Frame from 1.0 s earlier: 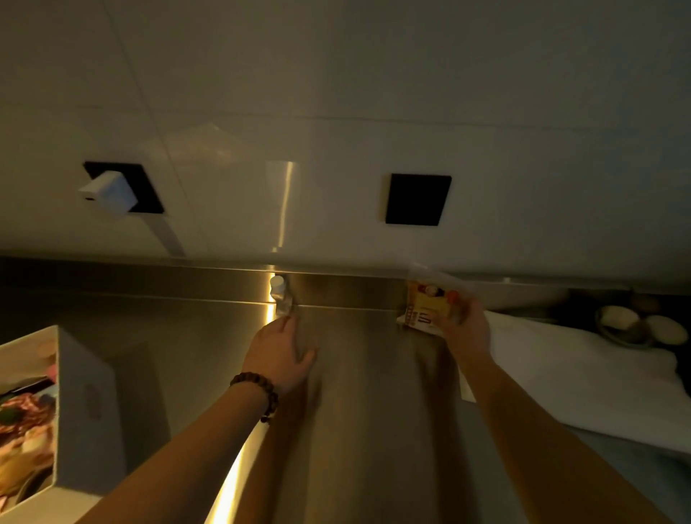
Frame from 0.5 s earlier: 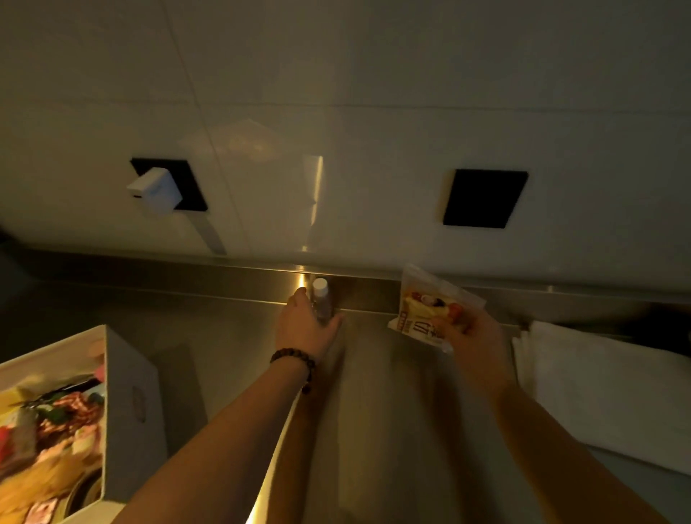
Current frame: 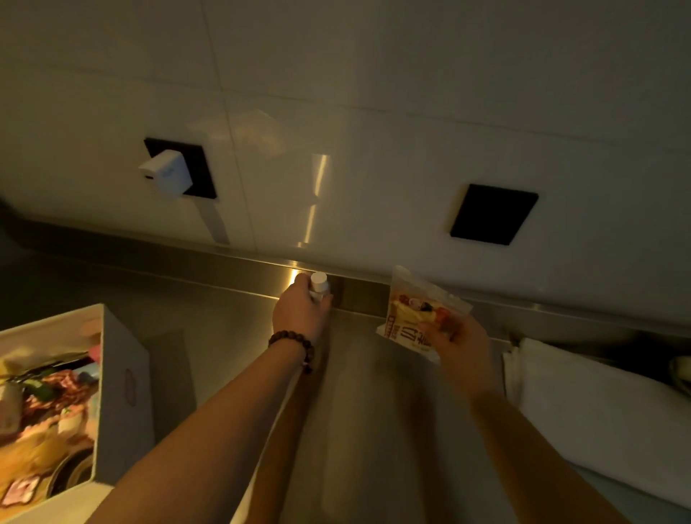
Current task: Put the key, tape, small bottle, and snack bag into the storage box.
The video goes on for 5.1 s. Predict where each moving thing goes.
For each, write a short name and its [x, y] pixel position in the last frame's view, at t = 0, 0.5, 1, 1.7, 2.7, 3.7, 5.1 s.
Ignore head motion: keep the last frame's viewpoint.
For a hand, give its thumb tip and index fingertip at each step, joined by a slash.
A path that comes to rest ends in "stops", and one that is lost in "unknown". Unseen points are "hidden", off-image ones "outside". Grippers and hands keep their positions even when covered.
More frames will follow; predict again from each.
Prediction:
small clear bottle with white cap: [320, 290] [70, 318] outside [6, 450] hidden hidden [33, 429]
yellow snack bag: [420, 318] [245, 305] [17, 327] [23, 321] outside outside outside
left hand: [329, 292]/[316, 286] [103, 314]/[73, 305] outside outside/[11, 323] outside outside outside
right hand: [422, 327]/[428, 311] [250, 309]/[254, 285] [29, 330]/[23, 306] [43, 323]/[23, 297] outside outside [48, 400]/[76, 330]

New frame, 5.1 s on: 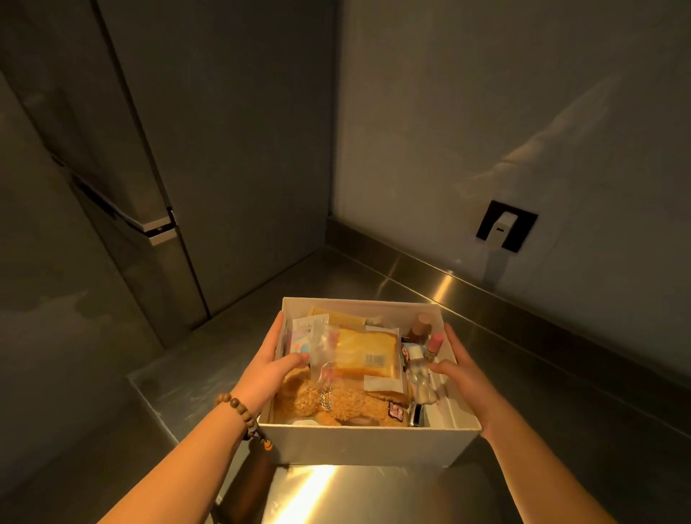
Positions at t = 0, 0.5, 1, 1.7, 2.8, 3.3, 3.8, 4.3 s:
small clear bottle with white cap: [420, 375] [355, 380] outside outside outside outside [26, 490] [33, 498]
yellow snack bag: [360, 354] [285, 378] outside outside outside outside outside outside
white storage box: [367, 378] [298, 410] outside outside outside outside outside outside
left hand: [309, 352]/[286, 309] [213, 396]/[173, 356] outside unknown
right hand: [425, 360]/[440, 319] [352, 367]/[363, 317] outside/[179, 430] outside outside outside [37, 484]/[32, 458] [32, 508]/[52, 466]

